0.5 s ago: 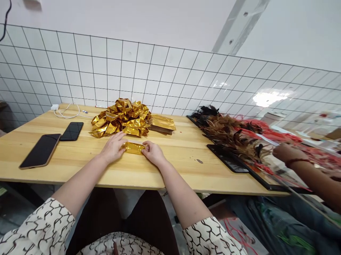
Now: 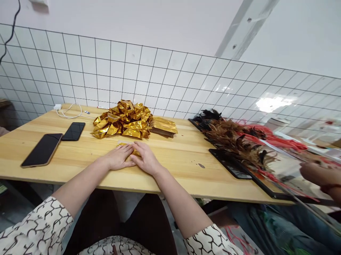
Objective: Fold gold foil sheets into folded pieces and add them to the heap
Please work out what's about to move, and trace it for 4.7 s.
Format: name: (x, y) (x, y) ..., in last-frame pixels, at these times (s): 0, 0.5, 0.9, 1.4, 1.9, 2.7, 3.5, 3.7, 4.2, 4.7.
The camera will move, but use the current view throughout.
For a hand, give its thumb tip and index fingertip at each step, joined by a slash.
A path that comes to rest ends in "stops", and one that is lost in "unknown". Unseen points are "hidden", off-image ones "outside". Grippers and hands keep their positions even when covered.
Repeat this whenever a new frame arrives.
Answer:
left hand: (135, 163)/(135, 148) (132, 163)/(135, 147) (132, 160)/(130, 146) (132, 159)/(128, 145) (132, 158)/(125, 144) (129, 152)/(125, 142) (134, 161)/(133, 147) (133, 160)/(130, 147) (127, 149)/(128, 148) (125, 148)/(125, 145)
right hand: (130, 156)/(130, 145) (124, 163)/(128, 145) (128, 160)/(131, 147) (128, 160)/(132, 147) (129, 160)/(136, 147) (131, 158)/(137, 147) (130, 156)/(128, 147) (131, 156)/(131, 147) (136, 150)/(135, 152) (138, 149)/(136, 145)

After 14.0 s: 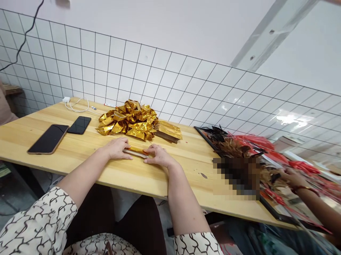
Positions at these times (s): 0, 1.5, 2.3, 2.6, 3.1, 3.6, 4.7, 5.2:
gold foil sheet with pale backing: (136, 151) (136, 151) (127, 151) (127, 154) (130, 148) (133, 148) stops
left hand: (132, 158)/(129, 152) (129, 154)/(130, 155) (123, 146)/(126, 149) (125, 147)/(128, 151) (124, 142)/(128, 142) (127, 150)/(130, 152) (121, 148)/(121, 150) (122, 148)/(120, 149)
right hand: (142, 161)/(141, 151) (141, 152)/(139, 153) (134, 160)/(128, 159) (134, 157)/(124, 153) (134, 151)/(133, 154) (135, 150)/(136, 154) (147, 154)/(141, 153) (151, 152)/(147, 154)

